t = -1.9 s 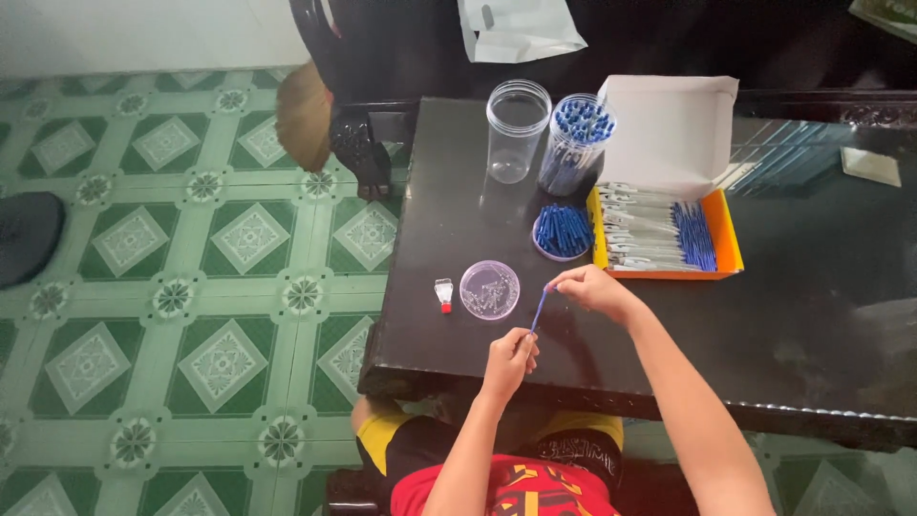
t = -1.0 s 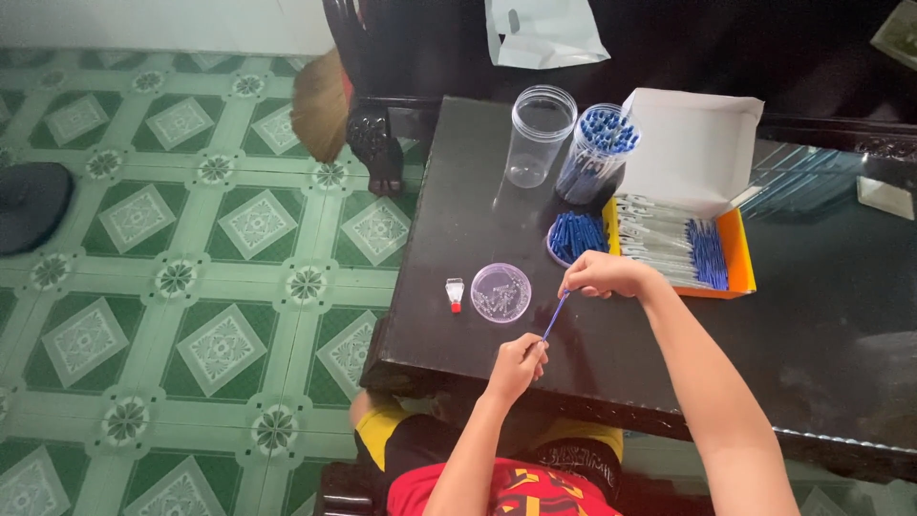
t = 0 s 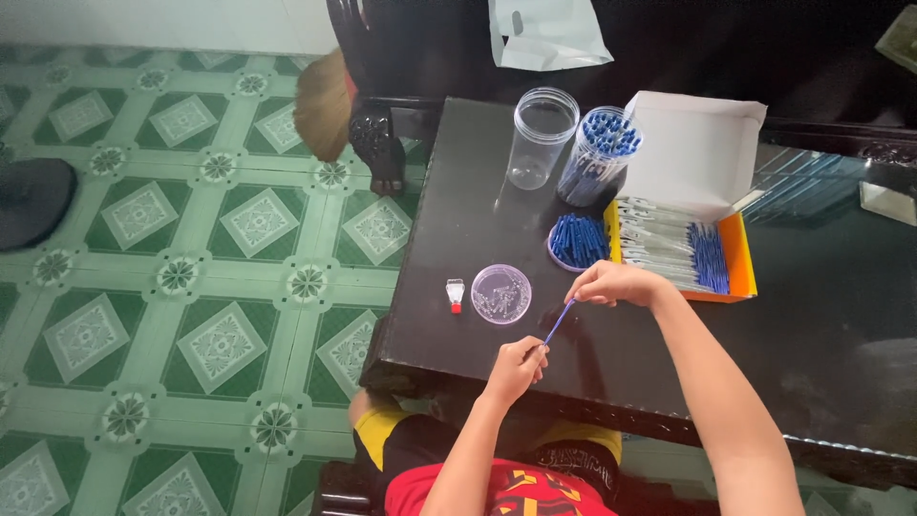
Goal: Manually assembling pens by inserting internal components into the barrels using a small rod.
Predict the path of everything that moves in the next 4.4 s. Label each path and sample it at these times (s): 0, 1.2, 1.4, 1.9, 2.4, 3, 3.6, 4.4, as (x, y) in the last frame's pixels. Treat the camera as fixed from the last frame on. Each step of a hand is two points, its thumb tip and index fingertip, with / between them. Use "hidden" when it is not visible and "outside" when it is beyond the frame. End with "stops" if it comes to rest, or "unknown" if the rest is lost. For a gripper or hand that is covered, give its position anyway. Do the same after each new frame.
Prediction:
clear pen with white clip: (536, 357) (538, 362) (536, 356) (518, 393) (522, 383) (544, 415) (655, 299) (639, 123)
thin blue pen insert: (559, 321) (559, 338) (548, 346) hidden hidden hidden hidden hidden
left hand: (543, 346)/(550, 358) (547, 354)/(554, 359) (542, 344)/(551, 365) (520, 335)/(515, 359) (488, 327)/(493, 322) (550, 365)/(563, 363) (524, 339)/(503, 316) (525, 346)/(509, 335)
right hand: (573, 299)/(564, 304) (570, 325)/(572, 328) (540, 339)/(543, 343) (548, 350)/(535, 342) (534, 405)/(529, 400) (536, 414)/(538, 396) (673, 287)/(667, 294) (638, 119)/(647, 74)

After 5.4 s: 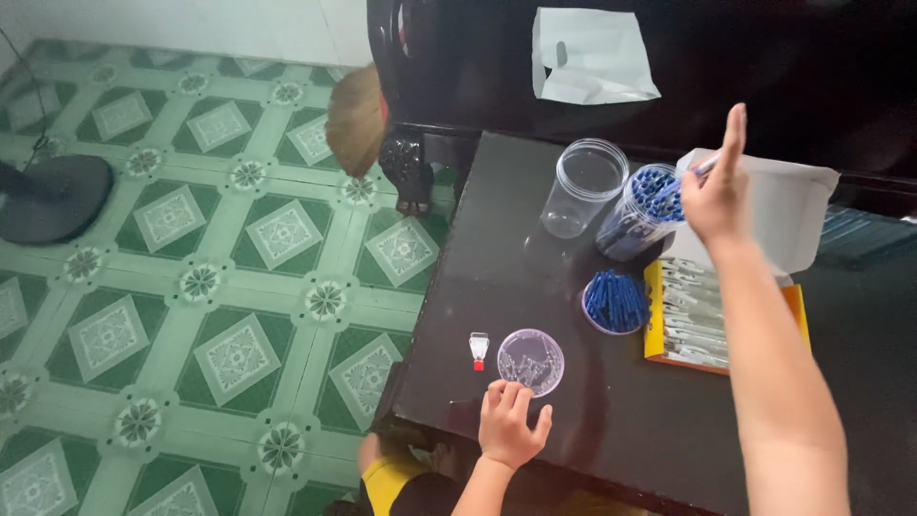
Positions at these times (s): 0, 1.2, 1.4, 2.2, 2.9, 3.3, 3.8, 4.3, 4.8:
clear pen with white clip: (682, 182) (664, 193) (658, 199) hidden hidden hidden hidden hidden hidden
clear pen barrel with white clip: hidden hidden hidden (713, 324) (800, 321) (615, 374) (604, 451) (589, 445) (570, 433)
left hand: (548, 408)/(532, 398) (548, 406)/(531, 397) (546, 406)/(530, 400) (544, 407)/(529, 400) (542, 405)/(528, 395) (533, 397)/(531, 398) (540, 342)/(525, 338) (538, 338)/(534, 342) (564, 404)/(556, 374)
right hand: (692, 174)/(739, 109) (672, 174)/(670, 180) (661, 187)/(661, 191) (693, 324)/(704, 312) (788, 331)/(793, 335) (597, 371)/(596, 387) (606, 414)/(590, 403) (592, 414)/(589, 392) (565, 419)/(564, 406)

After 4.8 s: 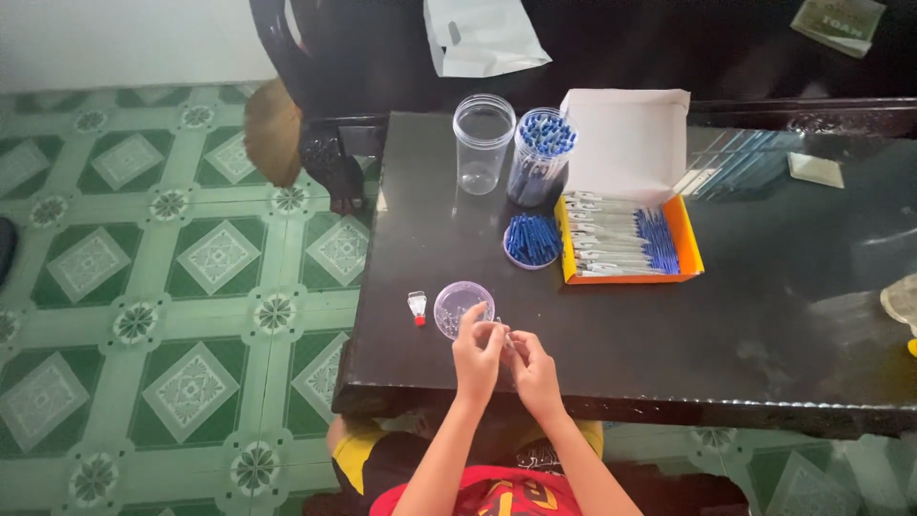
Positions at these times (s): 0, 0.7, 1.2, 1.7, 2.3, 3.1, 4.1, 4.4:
clear pen barrel with white clip: (512, 355) (518, 373) (530, 393) (537, 400) (546, 383) (540, 381) (518, 399) (506, 390)
translucent blue pen tube: hidden hidden hidden hidden (650, 327) (585, 348) (541, 323) (507, 319)
left hand: (499, 329)/(488, 305) (520, 337)/(528, 333) (532, 351)/(538, 350) (542, 363)/(553, 361) (549, 353)/(556, 342) (559, 372)/(565, 360) (529, 362)/(534, 349) (506, 349)/(509, 343)
right hand: (505, 344)/(503, 335) (519, 349)/(515, 337) (665, 244)/(662, 235) (668, 245)/(667, 252) (663, 333)/(628, 332) (587, 343)/(579, 351) (539, 277)/(526, 297) (515, 249)/(516, 242)

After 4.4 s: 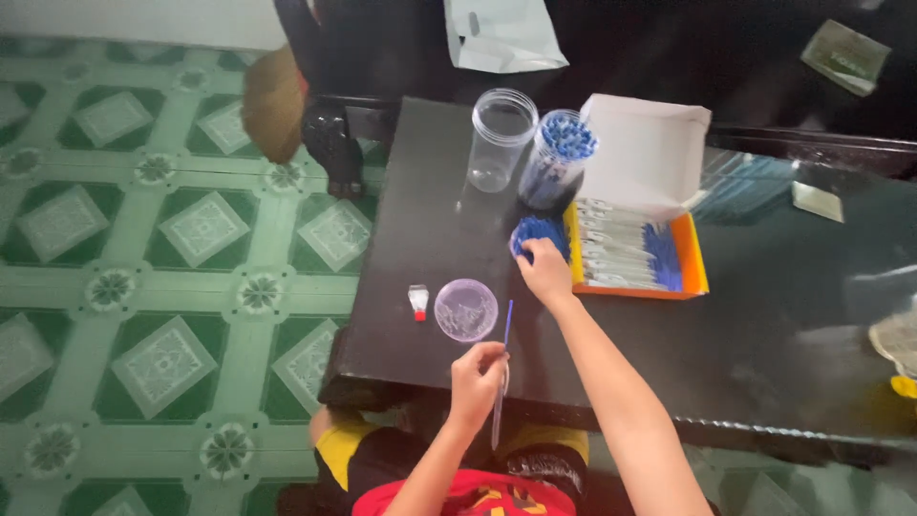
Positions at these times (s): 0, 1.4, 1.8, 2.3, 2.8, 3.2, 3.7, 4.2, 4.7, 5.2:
clear pen barrel with white clip: (500, 398) (518, 385) (514, 380) (518, 386) (518, 394) (540, 412) (522, 466) (527, 456) (555, 364) (572, 361)
translucent blue pen tube: (507, 325) (555, 356) (555, 341) (561, 355) (567, 371) (582, 385) hidden hidden hidden hidden
dark blue plunger rod: hidden (595, 316) (607, 307) (593, 340) (604, 357) (618, 364) (606, 361) (595, 358) (586, 356) (616, 337)
left hand: (504, 356)/(507, 351) (532, 378)/(538, 372) (527, 370)/(534, 364) (526, 375)/(539, 369) (528, 384)/(540, 383) (556, 394)/(569, 365) (528, 455)/(531, 435) (534, 463)/(529, 473) (555, 366)/(557, 363) (567, 380)/(585, 347)
right hand: (518, 254)/(520, 246) (600, 305)/(599, 311) (608, 311)/(591, 310) (601, 343)/(580, 338) (609, 360)/(593, 360) (608, 368)/(601, 377) (548, 456)/(540, 461) (541, 435)/(540, 438) (582, 320)/(564, 330) (632, 316)/(627, 314)

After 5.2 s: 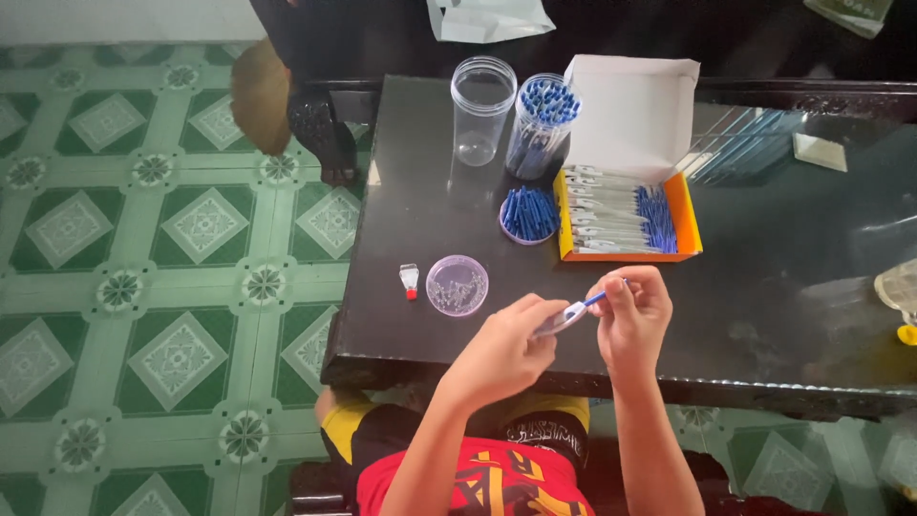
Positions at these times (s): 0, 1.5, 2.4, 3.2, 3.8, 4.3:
clear pen barrel with white clip: (553, 324) (548, 384) (551, 384) (542, 381) (545, 389) (567, 391)
dark blue plunger rod: (599, 298) (619, 357) (627, 364) (604, 362) (612, 373) (614, 378)
left hand: (548, 342)/(566, 310) (545, 389)/(570, 370) (552, 390)/(574, 378) (532, 389)/(551, 385) (532, 399)/(557, 391) (543, 407)/(570, 391)
right hand: (613, 276)/(610, 275) (656, 354)/(637, 357) (656, 356)/(639, 364) (624, 361)/(616, 374) (627, 375)/(614, 374) (619, 384)/(603, 385)

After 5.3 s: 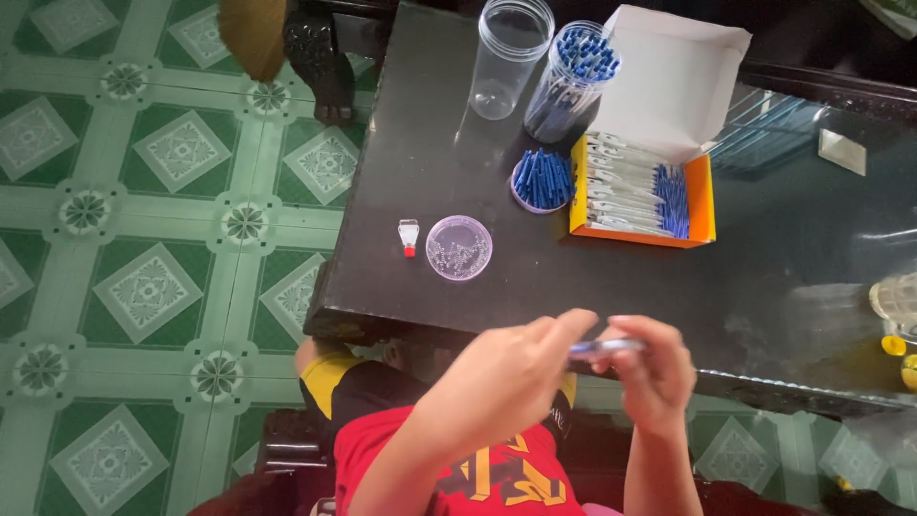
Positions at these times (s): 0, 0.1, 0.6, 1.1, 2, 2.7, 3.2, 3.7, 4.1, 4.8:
clear pen barrel with white clip: (595, 348) (604, 343) (631, 379) (618, 401) (617, 425) (620, 492) (605, 478) (611, 468) (596, 491) (602, 491)
dark blue plunger rod: hidden hidden (698, 368) (694, 404) (706, 427) (705, 497) (686, 477) (700, 464) (677, 499) (685, 496)
left hand: (551, 365)/(583, 332) (556, 349)/(545, 357) (568, 378)/(563, 374) (556, 399)/(548, 392) (558, 428)/(543, 420) (539, 473)/(558, 462) (528, 463)/(554, 451) (542, 460)/(538, 452) (514, 470)/(534, 461) (526, 475)/(540, 459)
right hand: (623, 355)/(616, 326) (650, 348)/(639, 326) (617, 400)/(640, 343) (583, 416)/(585, 388) (723, 436)/(705, 407) (729, 512)/(692, 494) (647, 483)/(675, 469) (734, 495)/(686, 449) (696, 503)/(681, 501) (710, 508)/(688, 510)

